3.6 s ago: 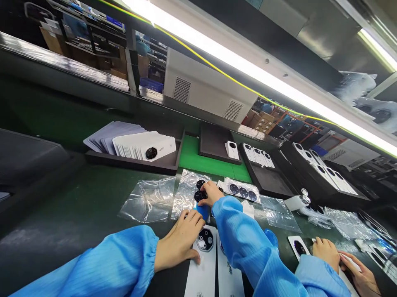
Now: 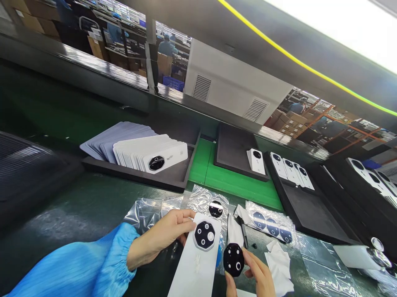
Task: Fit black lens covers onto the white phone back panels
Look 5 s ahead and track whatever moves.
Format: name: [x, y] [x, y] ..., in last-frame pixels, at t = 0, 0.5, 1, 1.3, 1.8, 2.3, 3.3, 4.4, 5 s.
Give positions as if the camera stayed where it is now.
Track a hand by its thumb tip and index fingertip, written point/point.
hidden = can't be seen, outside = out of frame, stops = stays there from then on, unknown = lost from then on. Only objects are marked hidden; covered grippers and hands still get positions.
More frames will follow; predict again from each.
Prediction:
white phone back panel: [197, 264] [197, 264] [196, 274] outside outside outside outside outside outside
black lens cover: hidden hidden [228, 259] [205, 278] outside outside outside [189, 287] [186, 296]
left hand: [202, 224]/[206, 225] [202, 225]/[206, 225] [204, 236]/[207, 234] [200, 271]/[206, 267] outside/[203, 288] [193, 296]/[201, 286] outside/[204, 269] [195, 283]/[198, 259] outside/[196, 263]

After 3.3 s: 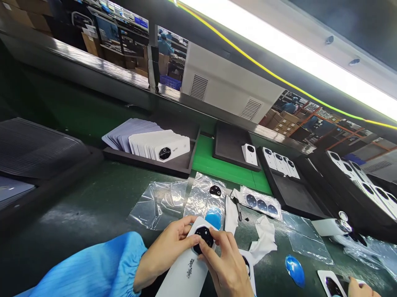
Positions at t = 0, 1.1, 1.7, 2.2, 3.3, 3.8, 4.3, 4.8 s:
white phone back panel: [188, 268] [182, 263] [179, 265] [179, 269] [179, 274] [200, 258] [208, 251] [205, 252]
black lens cover: [203, 240] [199, 234] [198, 237] [196, 238] [192, 243] [193, 230] [205, 225] [201, 229]
left hand: [207, 236]/[208, 226] [204, 226]/[204, 220] [206, 250]/[202, 222] [195, 253]/[199, 221] [200, 227]/[184, 232] [192, 220]/[185, 221] [197, 240]/[201, 212] [199, 242]/[202, 211]
right hand: [208, 247]/[199, 239] [210, 242]/[205, 234] [209, 245]/[204, 238] [201, 243]/[200, 244] [203, 229]/[201, 244] [199, 236]/[196, 241] [205, 224]/[199, 228] [201, 224]/[197, 229]

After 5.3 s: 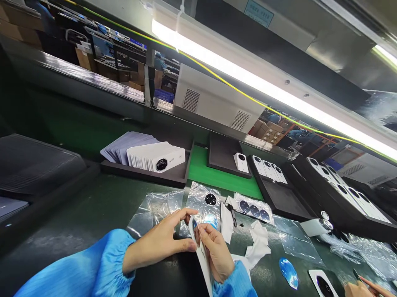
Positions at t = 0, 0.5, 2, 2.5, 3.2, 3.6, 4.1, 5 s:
white phone back panel: [203, 256] [204, 218] [169, 161] stops
black lens cover: [197, 233] [186, 207] [162, 164] stops
white phone back panel: hidden hidden outside [206, 289] [173, 278] [172, 277] [172, 277] [178, 268]
black lens cover: [210, 200] [210, 200] [210, 200] [210, 200] [211, 198] [211, 199] [211, 200] [221, 224]
left hand: [196, 241]/[197, 213] [188, 197]/[194, 198] outside [211, 277]/[211, 236] [182, 262]/[183, 231] [179, 262]/[181, 231] [177, 260]/[179, 229] [186, 249]/[186, 221]
right hand: [201, 226]/[197, 233] [217, 227]/[218, 212] [240, 249]/[239, 260] [216, 231]/[215, 239] [207, 195]/[209, 191] [206, 199]/[207, 192] [205, 202]/[205, 194] [221, 228]/[218, 213]

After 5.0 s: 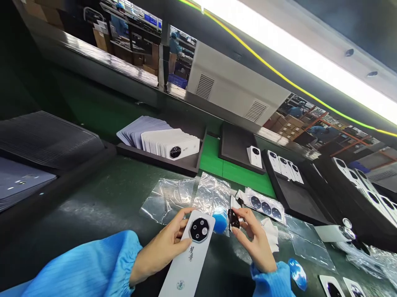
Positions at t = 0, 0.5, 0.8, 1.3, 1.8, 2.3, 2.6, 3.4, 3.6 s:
white phone back panel: [189, 257] [208, 235] [211, 228] [210, 226] [209, 226] [209, 237] [210, 241] stops
black lens cover: [233, 219] [247, 221] [247, 220] [245, 218] [243, 219] [224, 221] [218, 223] stops
left hand: [198, 240]/[197, 212] [215, 220]/[210, 198] [216, 213]/[211, 194] [216, 212]/[211, 194] [216, 214]/[211, 194] [214, 224]/[215, 203] [214, 229]/[217, 208] stops
right hand: [234, 224]/[231, 209] [248, 225]/[245, 213] [248, 225]/[243, 212] [247, 224]/[244, 211] [243, 224]/[242, 211] [225, 229]/[228, 211] [219, 233]/[220, 214] stops

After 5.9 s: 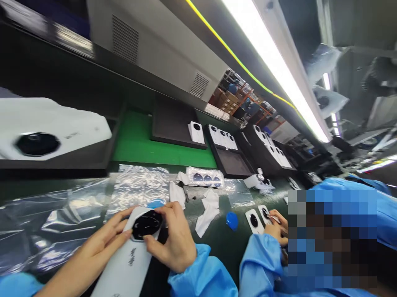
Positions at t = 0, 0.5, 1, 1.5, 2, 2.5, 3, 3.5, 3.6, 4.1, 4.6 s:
white phone back panel: [130, 258] [129, 257] [127, 257] [126, 258] [116, 264] [114, 267] [112, 264] [110, 263] [110, 263] [109, 268] [107, 269]
black lens cover: [148, 225] [144, 224] [143, 225] [143, 224] [139, 228] [137, 230] [134, 227] [134, 226] [134, 226] [135, 227] [132, 229]
left hand: [135, 224]/[140, 208] [135, 222]/[142, 204] [136, 221]/[141, 206] [136, 220]/[141, 206] [133, 216]/[142, 206] [135, 216]/[143, 207] [131, 212]/[138, 205] [138, 226]/[138, 205] [139, 229]/[138, 205] [140, 233]/[139, 208] [137, 238]/[138, 203]
right hand: [145, 238]/[151, 212] [150, 233]/[145, 213] [149, 233]/[144, 214] [148, 232]/[144, 214] [142, 237]/[143, 217] [129, 241]/[142, 219] [154, 215]/[154, 200] [150, 215]/[146, 213] [150, 215]/[146, 213] [151, 215]/[146, 215] [140, 225]/[143, 218]

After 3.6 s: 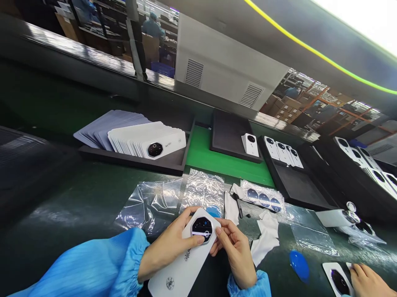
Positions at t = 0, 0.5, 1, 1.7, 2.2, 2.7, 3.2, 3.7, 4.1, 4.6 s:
white phone back panel: [186, 256] [185, 260] [185, 261] [191, 270] [190, 280] [190, 272] [193, 265] [194, 268] [195, 277] [195, 271]
black lens cover: [202, 229] [202, 231] [201, 232] [202, 243] [198, 249] [201, 237] [205, 234] [205, 236] [201, 244] [198, 250]
left hand: [207, 235]/[202, 210] [207, 239]/[203, 213] [205, 243]/[203, 208] [207, 240]/[207, 220] [204, 232]/[196, 231] [207, 217]/[202, 220] [202, 245]/[207, 212] [203, 230]/[207, 221] [201, 223]/[195, 226] [201, 235]/[199, 229]
right hand: [216, 225]/[210, 221] [217, 225]/[209, 222] [210, 232]/[208, 224] [213, 226]/[212, 241] [206, 228]/[210, 244] [210, 227]/[206, 233] [212, 225]/[206, 229] [212, 225]/[207, 229] [208, 229]/[206, 235] [206, 230]/[203, 241]

